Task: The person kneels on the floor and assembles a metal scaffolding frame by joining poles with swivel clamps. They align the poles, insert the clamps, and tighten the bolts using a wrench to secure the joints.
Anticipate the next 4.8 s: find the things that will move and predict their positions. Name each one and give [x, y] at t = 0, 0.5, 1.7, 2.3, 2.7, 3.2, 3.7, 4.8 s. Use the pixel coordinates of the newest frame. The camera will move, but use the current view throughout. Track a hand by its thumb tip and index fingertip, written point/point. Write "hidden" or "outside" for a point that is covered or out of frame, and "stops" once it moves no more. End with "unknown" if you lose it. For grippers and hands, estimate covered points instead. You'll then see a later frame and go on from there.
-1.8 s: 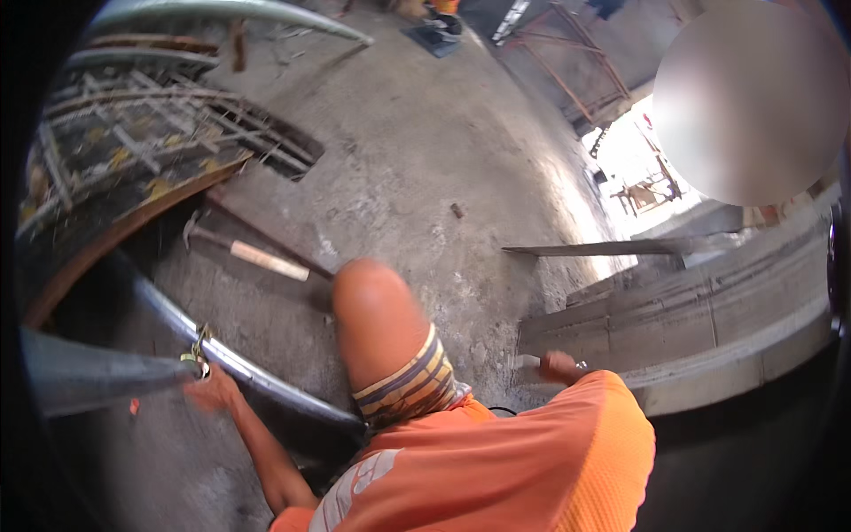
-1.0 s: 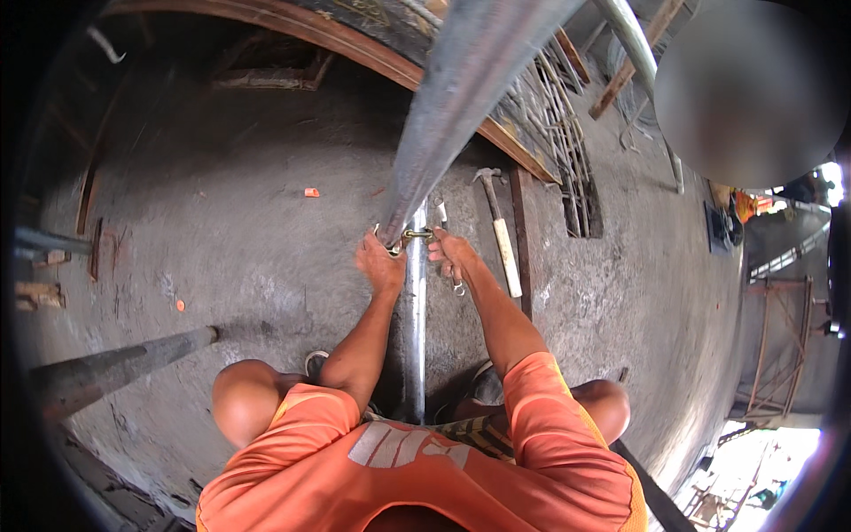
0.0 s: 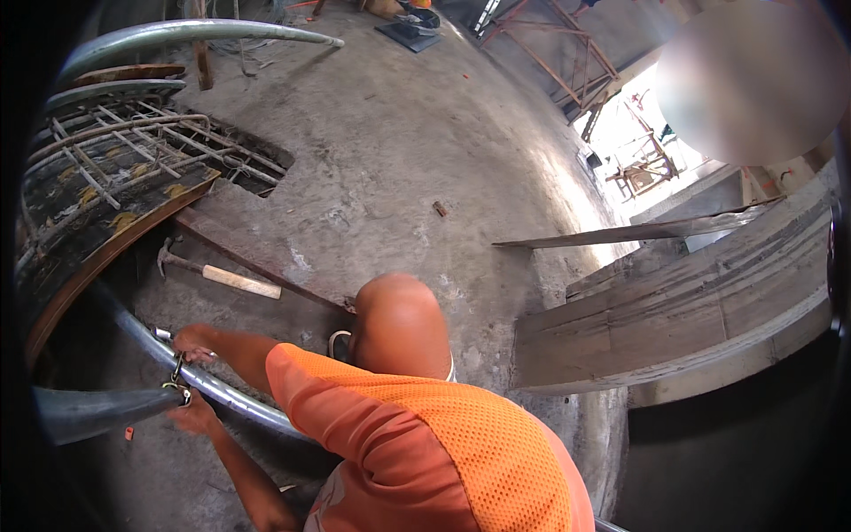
silver offset wrench: [179, 340] [176, 341] [172, 339] [222, 357] [208, 342] [202, 306] [221, 346] [220, 340]
shiny galvanized scaffold pole: [223, 395] [225, 394] [217, 392] [249, 402] stops
brass-colored swivel clamp: [177, 378] [178, 378] [175, 377] [184, 365] stops
left hand: [191, 388]/[173, 405] [191, 387]/[173, 402] [182, 372]/[175, 392] [184, 363]/[171, 407] stops
right hand: [175, 350]/[187, 359] [174, 353]/[186, 361] [173, 355]/[186, 361] [222, 364]/[230, 362] [207, 353]/[213, 348] [213, 311]/[212, 300] [233, 359]/[227, 349] [231, 356]/[226, 347]

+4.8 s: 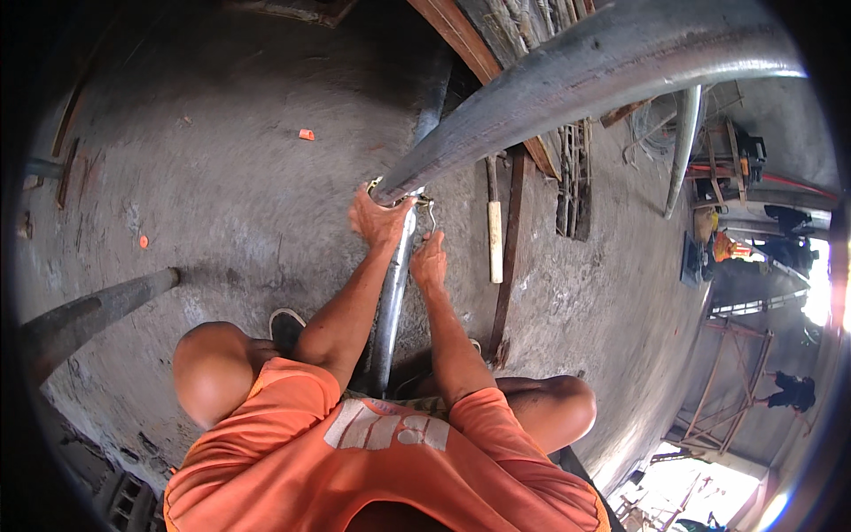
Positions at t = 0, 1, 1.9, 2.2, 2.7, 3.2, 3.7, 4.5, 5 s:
silver offset wrench: [433, 230] [441, 232] [491, 193] [445, 248] [448, 223] [487, 198] [436, 247] [481, 205] [441, 244]
right hand: [422, 245]/[428, 237] [430, 241]/[441, 234] [474, 191]/[479, 187] [439, 237]/[451, 232] [442, 224]/[451, 220] [469, 194]/[478, 198] [429, 234]/[441, 229] [475, 205]/[484, 200] [432, 234]/[441, 228]

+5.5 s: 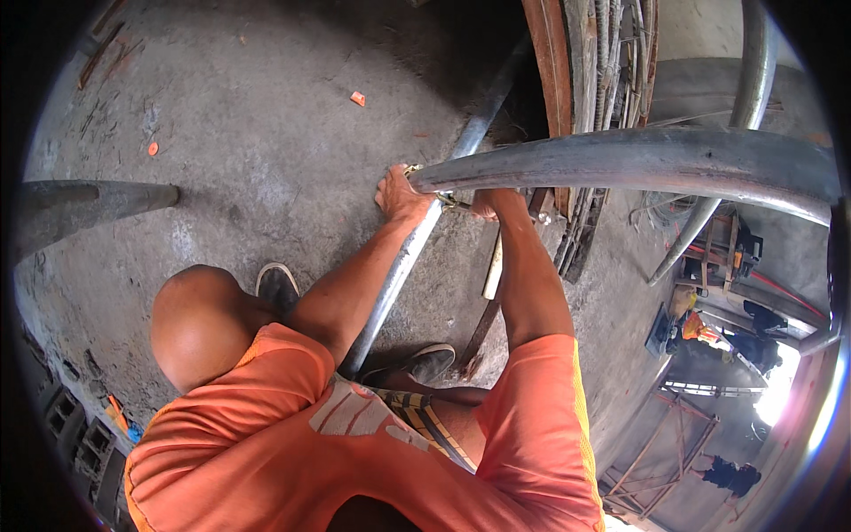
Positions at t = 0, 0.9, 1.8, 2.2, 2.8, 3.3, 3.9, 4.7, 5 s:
silver offset wrench: [475, 209] [455, 235] [460, 235] [452, 240] [512, 210] [444, 238] [479, 204] [441, 233] [443, 232]
right hand: [475, 208]/[486, 209] [450, 237]/[456, 231] [445, 243]/[460, 235] [444, 243]/[457, 232] [491, 191]/[495, 195] [433, 245]/[447, 234] [482, 205]/[483, 201] [433, 241]/[448, 228] [433, 242]/[453, 225]

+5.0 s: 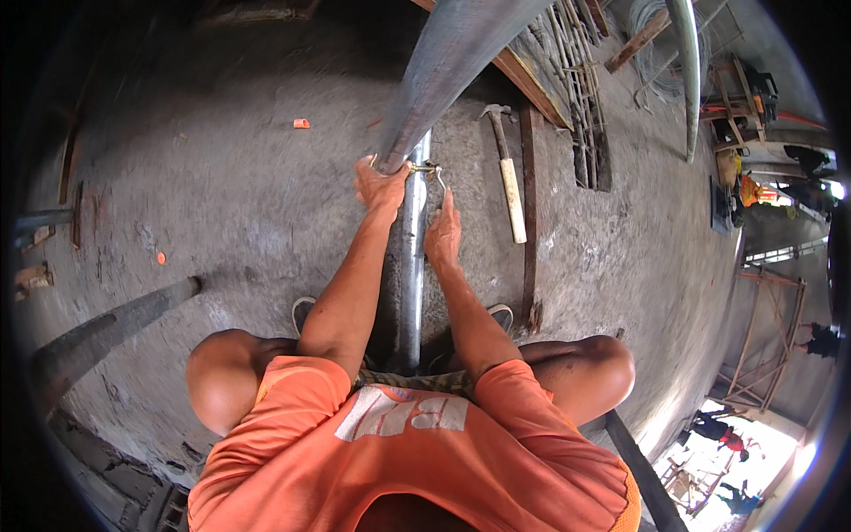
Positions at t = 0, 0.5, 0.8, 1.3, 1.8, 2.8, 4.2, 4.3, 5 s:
silver offset wrench: [444, 199] [456, 194] [469, 210] [460, 154] [473, 156] [463, 213] [460, 206] stops
shiny galvanized scaffold pole: [412, 246] [416, 245] [419, 242] [420, 243] [419, 241] [409, 242] [443, 209] [443, 209] [440, 199]
brass-colored swivel clamp: [415, 166] [420, 168] [423, 167] [425, 170] [426, 170] [412, 169] [438, 169] [438, 169] [421, 166]
left hand: [411, 165]/[365, 161] [413, 165]/[371, 157] [413, 165]/[373, 157] [419, 170]/[378, 161] [417, 167]/[379, 160] [406, 165]/[363, 161] [428, 165]/[390, 157] [428, 164]/[391, 158] [422, 169]/[381, 153]
right hand: [439, 213]/[451, 188] [457, 198]/[460, 196] [469, 215]/[478, 205] [453, 123]/[461, 107] [466, 121]/[478, 118] [452, 197]/[452, 189] [438, 222]/[448, 210] [438, 223]/[450, 210] [445, 207]/[455, 202]

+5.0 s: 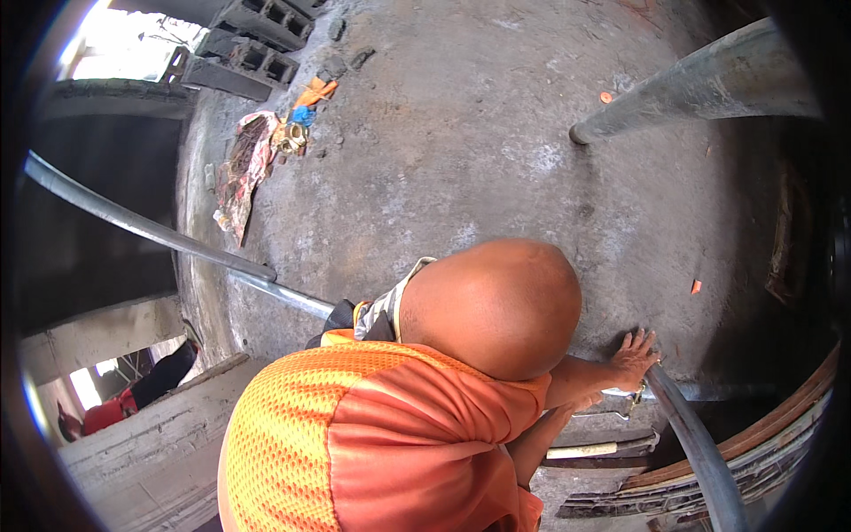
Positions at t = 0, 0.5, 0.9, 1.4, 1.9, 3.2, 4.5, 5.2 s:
silver offset wrench: [596, 414] [596, 414] [596, 414] [596, 414] [596, 414] [596, 414] [608, 409] [599, 440]
shiny galvanized scaffold pole: [601, 391] [598, 377] [555, 358] [557, 364] [414, 326] [564, 364] [588, 367] [580, 368]
brass-colored swivel clamp: [638, 388] [631, 361] [631, 351] [635, 366] hidden [634, 362] [638, 373] [636, 379]
left hand: [636, 389]/[656, 353] [705, 385]/[708, 373] [708, 365]/[695, 371] [733, 427]/[746, 398] [758, 473]/[775, 442] [724, 415]/[734, 390] [639, 375]/[655, 327] [637, 382]/[652, 332]
right hand: [589, 389]/[589, 396] [575, 358]/[586, 365] [591, 346]/[591, 370] [596, 354]/[594, 372] [591, 314]/[597, 326] [600, 354]/[597, 369] [600, 397]/[595, 406] [611, 428]/[612, 424]

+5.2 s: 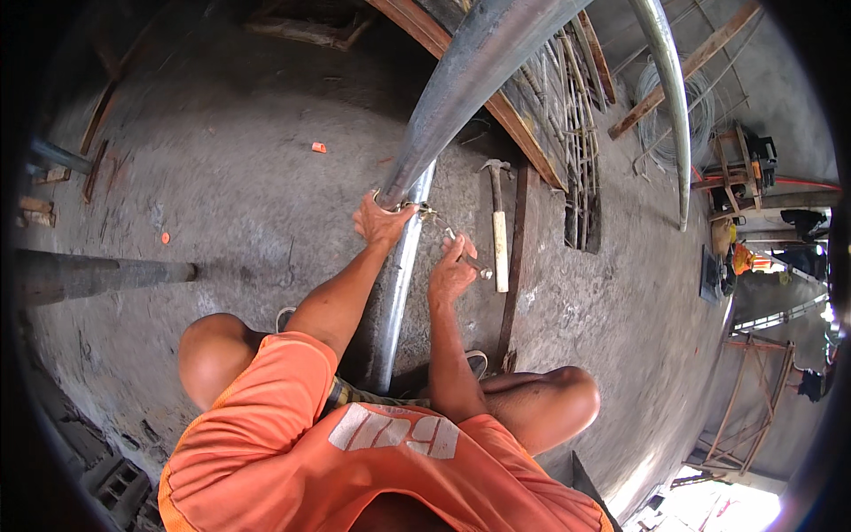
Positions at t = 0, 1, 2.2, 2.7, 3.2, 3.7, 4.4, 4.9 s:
silver offset wrench: [467, 255] [468, 199] [461, 231] [465, 200] [468, 198] [461, 237] [466, 199] [471, 193]
right hand: [460, 238]/[459, 235] [463, 183]/[468, 184] [455, 220]/[457, 217] [456, 165]/[464, 161] [458, 161]/[466, 154] [461, 231]/[458, 218] [454, 156]/[462, 149] [462, 160]/[472, 157]

